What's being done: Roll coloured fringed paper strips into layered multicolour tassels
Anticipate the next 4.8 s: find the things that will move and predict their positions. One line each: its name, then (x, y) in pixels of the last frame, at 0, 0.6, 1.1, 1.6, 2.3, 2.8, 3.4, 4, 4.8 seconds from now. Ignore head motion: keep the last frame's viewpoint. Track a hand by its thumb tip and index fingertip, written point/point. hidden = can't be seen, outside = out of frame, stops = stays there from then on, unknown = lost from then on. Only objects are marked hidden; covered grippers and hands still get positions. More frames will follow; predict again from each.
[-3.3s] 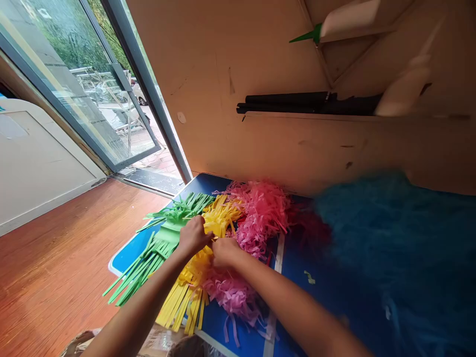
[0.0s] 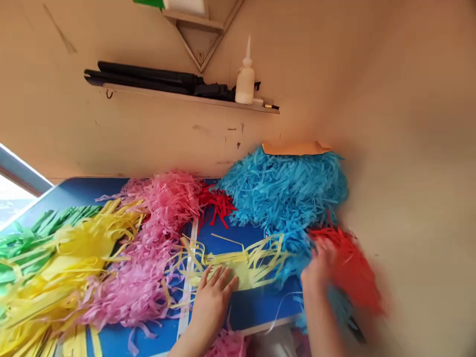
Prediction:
yellow fringed paper sheet: (234, 270) (236, 273) (227, 271) (229, 269) (229, 267) (229, 268) (231, 267) (228, 264) (226, 261)
left hand: (223, 285)/(236, 279) (229, 294)/(238, 283) (222, 290)/(213, 254) (221, 280)/(228, 282) (219, 282)/(225, 285) (215, 264)/(212, 273) (216, 264)/(216, 261) (213, 270)/(219, 271) (214, 262)/(210, 273)
right hand: (308, 239)/(303, 233) (268, 251)/(271, 242) (238, 303)/(234, 272) (248, 277)/(244, 260) (243, 281)/(238, 273) (239, 258)/(242, 265) (242, 255)/(243, 252) (245, 268)/(237, 266) (240, 256)/(243, 261)

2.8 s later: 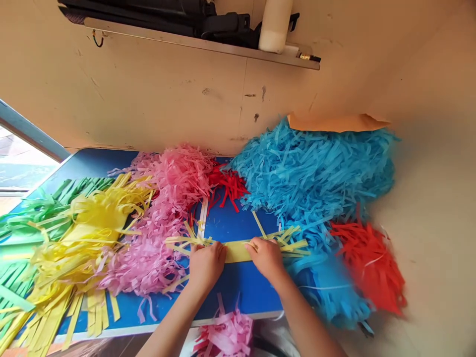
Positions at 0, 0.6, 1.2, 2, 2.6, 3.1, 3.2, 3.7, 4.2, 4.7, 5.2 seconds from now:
yellow fringed paper sheet: (237, 252) (239, 251) (236, 248) (235, 244) (236, 245) (237, 245) (237, 242) (235, 243) stops
left hand: (222, 247)/(220, 254) (223, 247)/(224, 243) (220, 253)/(226, 253) (222, 245)/(217, 254) (223, 241)/(220, 244) (229, 249)/(230, 251) (227, 247)/(229, 250) (220, 243)/(219, 246) (219, 239)/(217, 244) (226, 245)/(227, 248) (225, 240)/(224, 247)
right hand: (248, 243)/(250, 250) (251, 240)/(252, 237) (254, 253)/(245, 250) (249, 241)/(252, 246) (249, 239)/(250, 238) (244, 244)/(244, 248) (243, 244)/(244, 246) (248, 242)/(252, 244) (249, 238)/(253, 241) (240, 239)/(240, 245) (239, 241)/(240, 243)

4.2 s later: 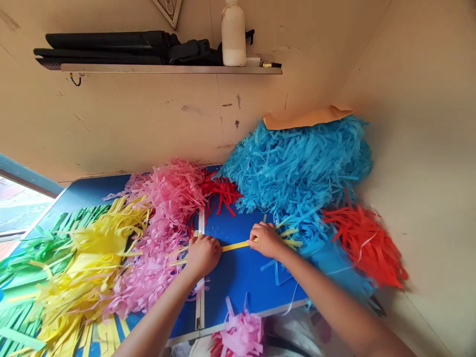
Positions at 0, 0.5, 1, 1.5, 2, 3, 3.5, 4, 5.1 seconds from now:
yellow fringed paper sheet: (236, 246) (234, 247) (232, 246) (236, 248) (232, 248) (253, 308) (226, 300) (220, 315) (224, 327)
left hand: (220, 246)/(218, 252) (227, 250)/(229, 253) (226, 247)/(225, 253) (220, 248)/(219, 252) (231, 251)/(236, 251) (240, 278)/(245, 278) (214, 270)/(217, 268) (231, 266)/(232, 270) (248, 285)/(246, 278)
right hand: (249, 240)/(253, 242) (240, 242)/(241, 249) (239, 245)/(240, 247) (248, 241)/(252, 244) (238, 248)/(240, 251) (247, 275)/(249, 278) (239, 246)/(237, 246) (249, 247)/(244, 248) (249, 281)/(249, 278)

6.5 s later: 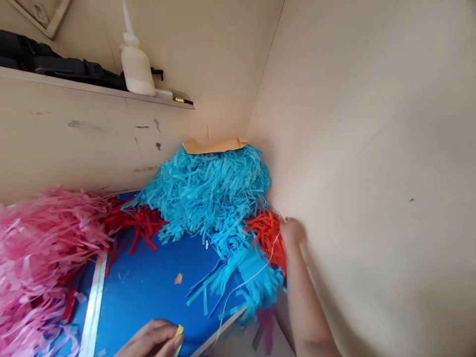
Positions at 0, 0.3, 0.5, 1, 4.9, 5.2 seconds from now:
thin white ribbon: (260, 270) (255, 279) (179, 297) outside hidden hidden
right hand: (280, 217)/(278, 220) (258, 237)/(256, 241) (184, 306)/(179, 318) (145, 329)/(138, 348) unknown

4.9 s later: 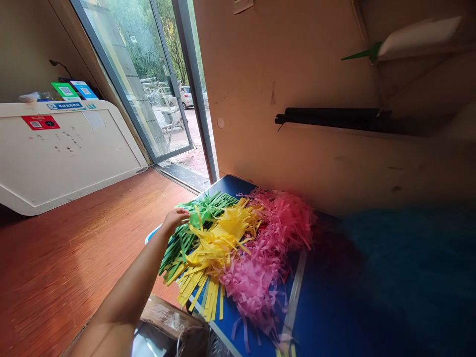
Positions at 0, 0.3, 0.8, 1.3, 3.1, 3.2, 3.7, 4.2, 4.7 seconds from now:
green fringed paper sheet: (190, 220) (190, 216) (141, 194) (246, 205) (363, 332) (377, 344) outside outside outside
left hand: (193, 212)/(192, 211) (183, 203)/(182, 203) (123, 185)/(117, 183) (241, 213)/(239, 215) (285, 294)/(309, 280) (287, 300)/(314, 286) (325, 341)/(345, 341) outside (324, 354)/outside

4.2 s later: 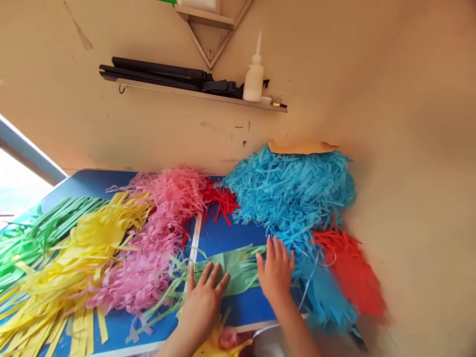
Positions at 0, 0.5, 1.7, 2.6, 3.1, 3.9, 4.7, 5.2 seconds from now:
green fringed paper sheet: (234, 272) (228, 268) (225, 265) (226, 259) (226, 260) (228, 257) (226, 260) (227, 261)
left hand: (219, 289)/(231, 272) (214, 282)/(224, 276) (213, 258)/(210, 258) (214, 264)/(215, 267) (214, 259)/(210, 267) (214, 260)/(218, 261) (217, 262)/(218, 270) (214, 261)/(211, 267)
right hand: (253, 253)/(258, 241) (236, 282)/(231, 280) (235, 253)/(241, 255) (237, 265)/(235, 264) (238, 254)/(244, 260) (236, 249)/(239, 245) (235, 256)/(234, 262) (241, 252)/(242, 256)

